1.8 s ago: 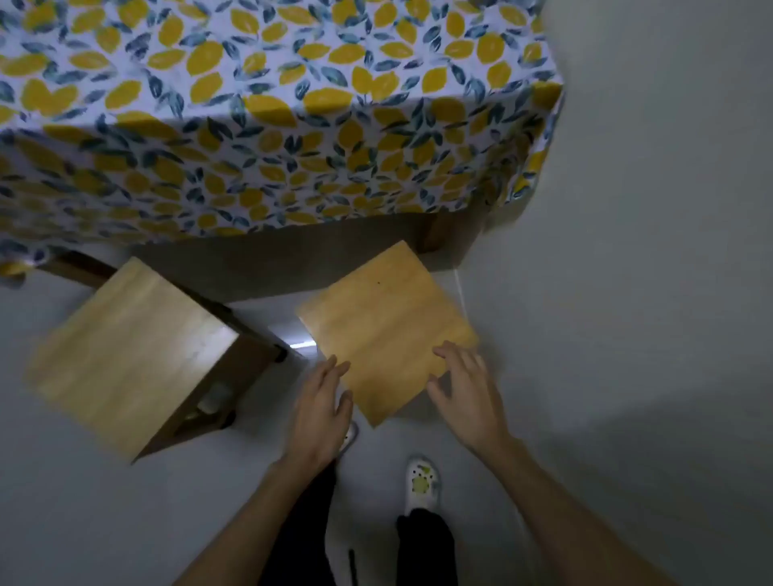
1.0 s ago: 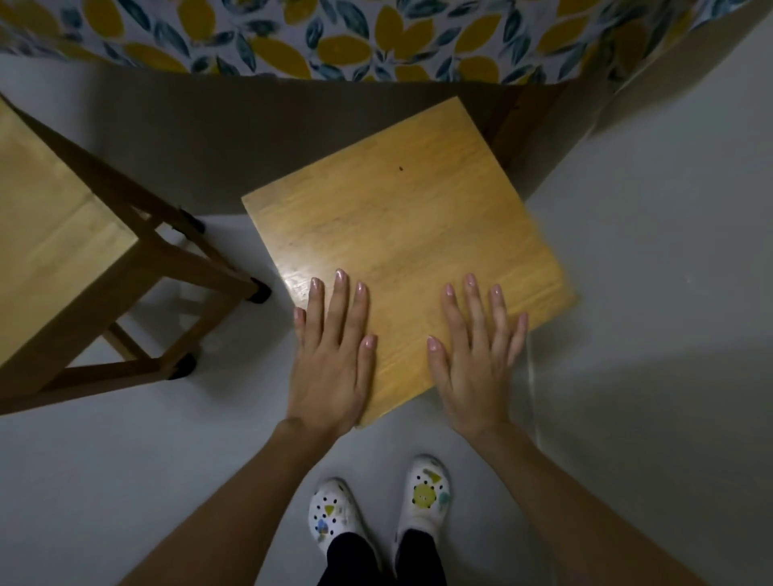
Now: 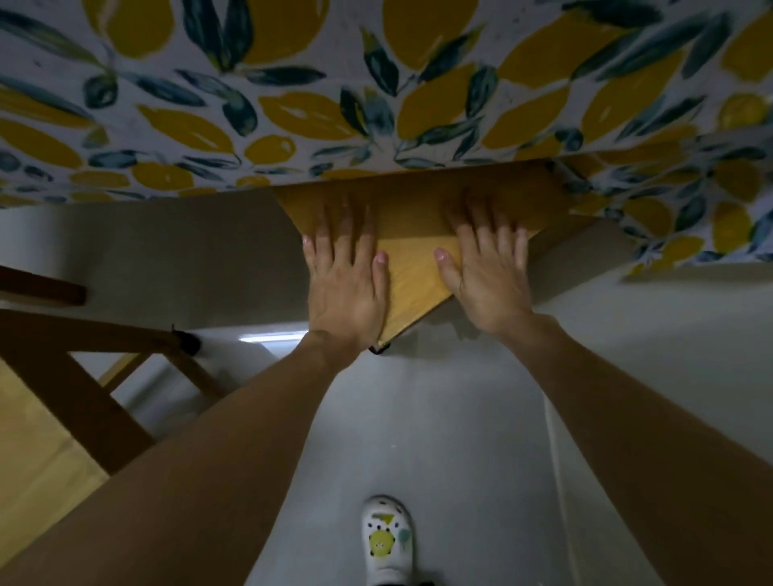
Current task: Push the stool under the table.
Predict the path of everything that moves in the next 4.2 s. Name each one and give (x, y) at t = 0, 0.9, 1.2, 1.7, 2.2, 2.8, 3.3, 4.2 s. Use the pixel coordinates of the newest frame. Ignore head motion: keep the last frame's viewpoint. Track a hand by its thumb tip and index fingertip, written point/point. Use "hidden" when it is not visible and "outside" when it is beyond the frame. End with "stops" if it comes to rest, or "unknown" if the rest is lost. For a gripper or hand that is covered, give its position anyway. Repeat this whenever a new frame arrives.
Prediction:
square wooden stool: (417, 224) (401, 264) stops
square wooden stool: (54, 435) (54, 435) (43, 440) (85, 418) (68, 342) (36, 257) outside hidden
left hand: (379, 250)/(365, 208) (139, 378)/(124, 319) outside outside outside outside outside unknown
right hand: (440, 251)/(452, 209) (249, 369)/(278, 309) outside outside outside/(15, 427) (11, 291)/(59, 248) outside unknown

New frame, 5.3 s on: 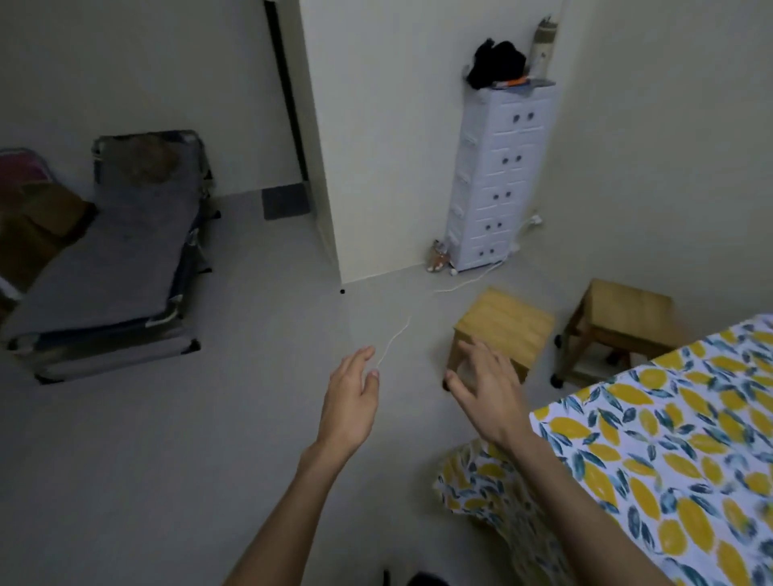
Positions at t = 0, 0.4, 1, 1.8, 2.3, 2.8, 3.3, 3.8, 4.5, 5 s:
square wooden stool: (628, 320) (628, 320) (628, 320) (628, 320) (628, 320) (628, 320) (628, 322) (664, 350) (683, 368) (675, 366)
left hand: (372, 368)/(372, 345) (412, 250)/(420, 239) (469, 181)/(476, 176) (568, 154)/(579, 155) (620, 184)/(627, 191) (616, 250)/(632, 257) (613, 289)/(628, 296) (646, 314)/(664, 322) (676, 340)/(694, 349) (633, 308)/(650, 318)
right hand: (448, 370)/(460, 343) (465, 263)/(479, 253) (506, 188)/(520, 186) (593, 167)/(606, 175) (622, 196)/(631, 211) (603, 255)/(610, 267) (607, 293)/(613, 305) (641, 320)/(650, 336) (671, 350)/(685, 365) (632, 322)/(641, 338)

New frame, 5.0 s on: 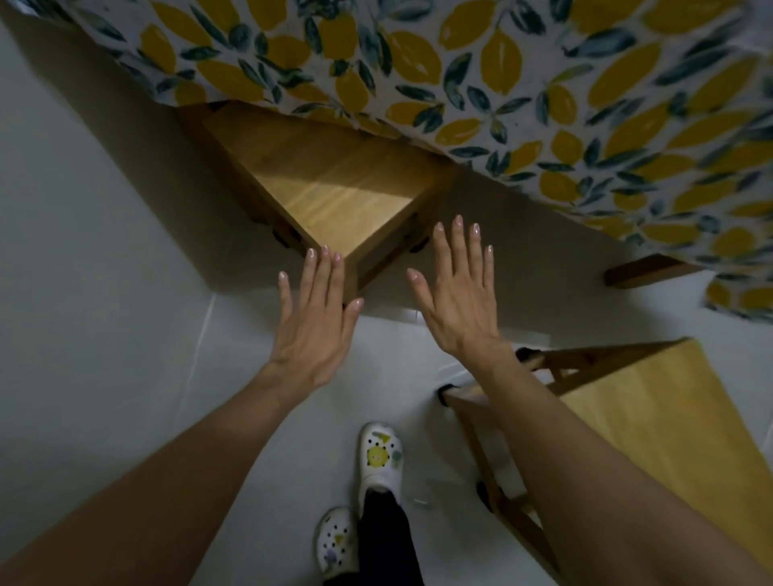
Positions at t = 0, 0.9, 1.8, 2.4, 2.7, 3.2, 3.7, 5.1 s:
square wooden stool: (332, 181) (332, 181) (332, 181) (332, 181) (332, 181) (332, 181) (332, 181) (313, 190)
square wooden stool: (652, 447) (539, 393) (519, 312) (533, 254) (539, 255) (553, 256) (602, 283) (602, 283)
left hand: (359, 296)/(335, 254) outside/(616, 520) (644, 467)/(624, 419) (644, 299)/(624, 261) (649, 272)/(625, 238) (647, 264)/(628, 227) (443, 231)/(436, 193) (263, 212)/(239, 180)
right hand: (413, 268)/(442, 225) (693, 565)/(702, 511) (677, 474)/(689, 425) (677, 313)/(686, 273) (680, 285)/(689, 247) (689, 272)/(693, 234) (512, 251)/(532, 222) (324, 260)/(314, 201)

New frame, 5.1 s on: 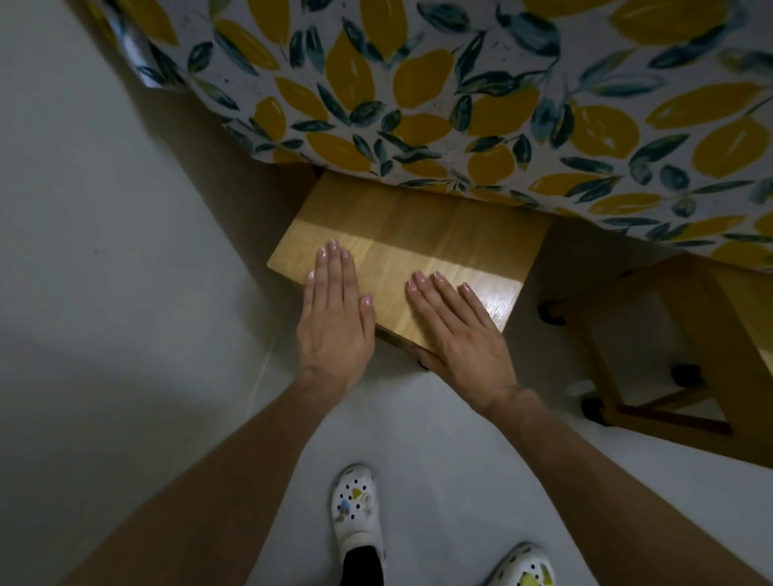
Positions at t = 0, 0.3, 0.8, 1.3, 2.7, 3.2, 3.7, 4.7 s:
square wooden stool: (411, 254) (395, 258) (398, 254) (395, 251) (365, 255) stops
square wooden stool: (707, 356) (707, 356) (707, 356) (707, 356) outside outside outside outside
left hand: (364, 292)/(340, 251) (359, 310)/(328, 271) (335, 287)/(323, 244) (341, 278)/(326, 233) outside outside outside outside
right hand: (420, 343)/(420, 280) (418, 351)/(414, 289) (388, 336)/(427, 276) (389, 325)/(429, 264) outside outside outside outside

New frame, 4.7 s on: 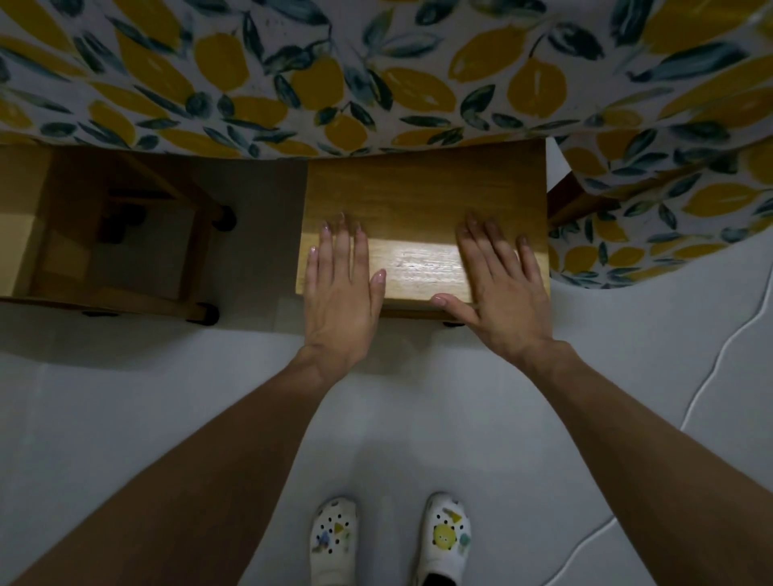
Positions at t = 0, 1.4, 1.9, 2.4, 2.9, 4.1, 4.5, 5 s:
square wooden stool: (423, 227) (453, 235) (453, 235) hidden hidden hidden hidden hidden

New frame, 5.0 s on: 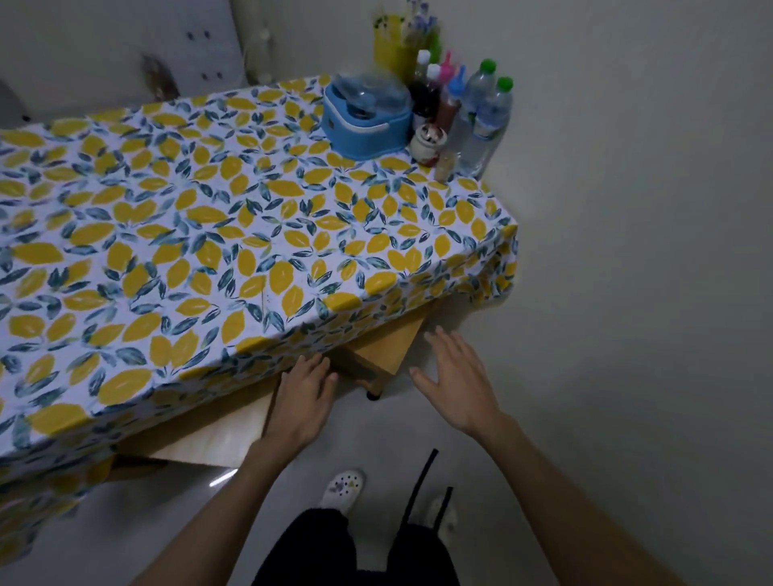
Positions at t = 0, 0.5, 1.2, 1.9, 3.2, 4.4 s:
square wooden stool: (386, 344) (386, 344) (389, 336) (410, 357) (413, 336) (327, 387)
square wooden stool: (211, 433) (211, 433) (211, 433) (211, 433) (211, 433) (217, 415)
left hand: (333, 373)/(326, 355) (379, 370)/(361, 359) (371, 362)/(363, 344) (421, 399)/(410, 380) (408, 368)/(394, 352) (189, 448)/(173, 436)
right hand: (411, 363)/(428, 329) (407, 368)/(405, 340) (375, 371)/(373, 345) (432, 385)/(414, 367) (429, 361)/(432, 332) (207, 470)/(215, 424)

